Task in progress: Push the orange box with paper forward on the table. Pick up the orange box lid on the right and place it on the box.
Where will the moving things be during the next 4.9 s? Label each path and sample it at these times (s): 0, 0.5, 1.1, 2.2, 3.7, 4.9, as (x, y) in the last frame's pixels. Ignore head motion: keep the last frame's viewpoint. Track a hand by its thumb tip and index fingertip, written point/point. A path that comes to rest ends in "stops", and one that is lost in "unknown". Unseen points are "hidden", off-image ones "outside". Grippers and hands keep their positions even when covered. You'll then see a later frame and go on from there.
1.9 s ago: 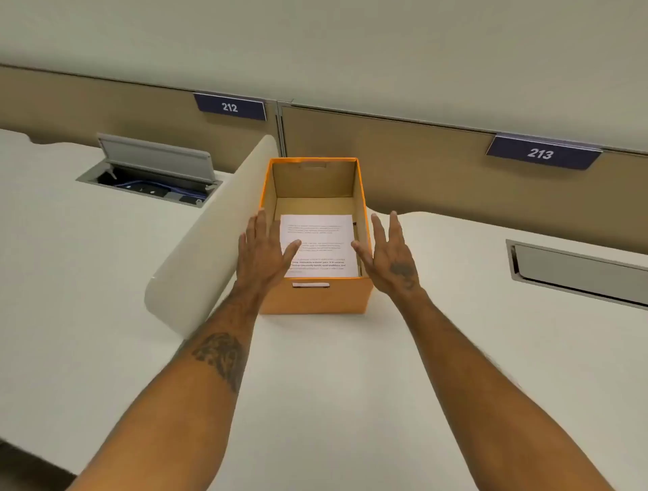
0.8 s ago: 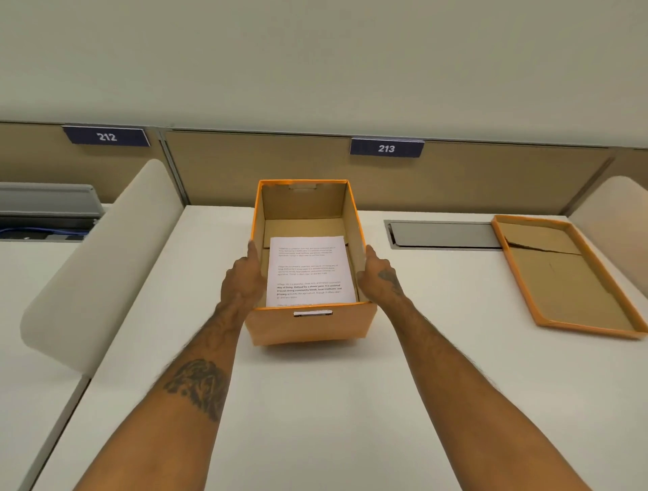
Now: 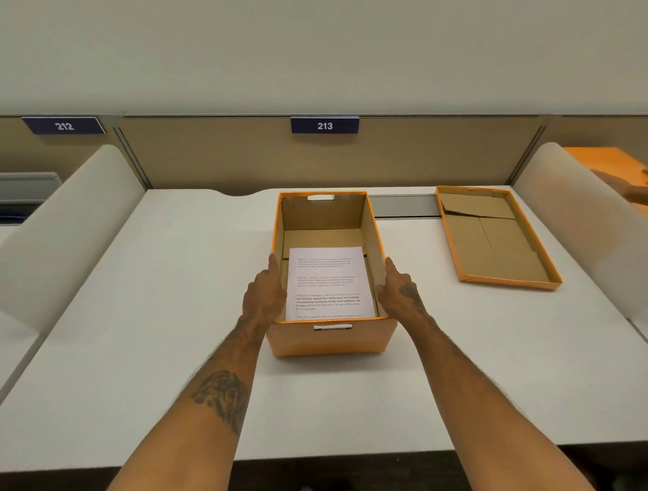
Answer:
orange cardboard box: (328, 274) (327, 278) (327, 335) stops
orange box lid: (494, 236) (494, 236) (494, 236) (494, 236) (470, 162) (320, 214)
left hand: (279, 288)/(269, 254) (275, 291)/(268, 257) (334, 254)/(318, 217) (476, 241)/(468, 216) (417, 183)/(406, 172) (274, 189)/(273, 171)
right hand: (378, 286)/(390, 259) (378, 291)/(391, 264) (391, 260)/(412, 232) (516, 245)/(526, 233) (525, 158)/(517, 152) (378, 211)/(388, 211)

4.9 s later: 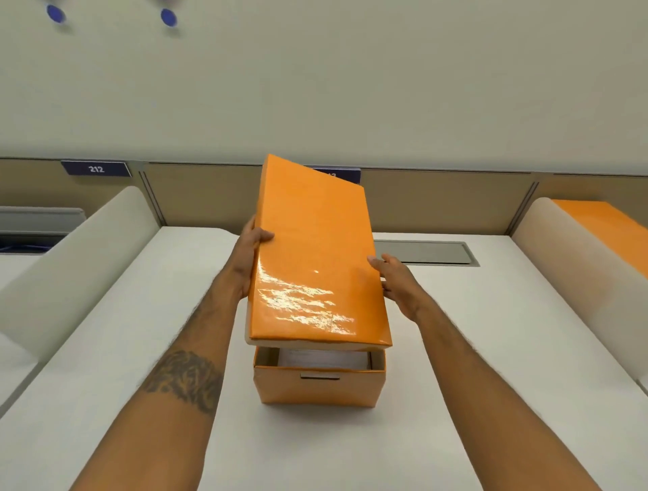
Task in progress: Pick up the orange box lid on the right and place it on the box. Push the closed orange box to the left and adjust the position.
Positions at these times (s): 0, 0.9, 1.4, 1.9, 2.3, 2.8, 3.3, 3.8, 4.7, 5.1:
orange cardboard box: (319, 377) (319, 377) (319, 377) (319, 377) (319, 377) (315, 382) (260, 378) (136, 364) (130, 297) (133, 286)
orange box lid: (316, 258) (321, 295) (322, 293) (323, 298) (323, 299) (323, 297) (267, 289) (164, 274) (149, 234) (149, 228)
left hand: (272, 234)/(274, 218) (277, 273)/(278, 272) (277, 273)/(278, 273) (278, 277)/(279, 276) (279, 277)/(276, 276) (287, 295)/(266, 287) (232, 291)/(205, 281) (121, 276)/(98, 265) (115, 234)/(99, 230) (121, 233)/(112, 228)
right hand: (370, 257)/(382, 257) (367, 286)/(366, 284) (368, 281)/(373, 274) (369, 288)/(372, 282) (370, 290)/(381, 285) (369, 295)/(379, 291) (314, 283)/(327, 276) (209, 270)/(231, 264) (184, 231)/(202, 230) (182, 227)/(199, 226)

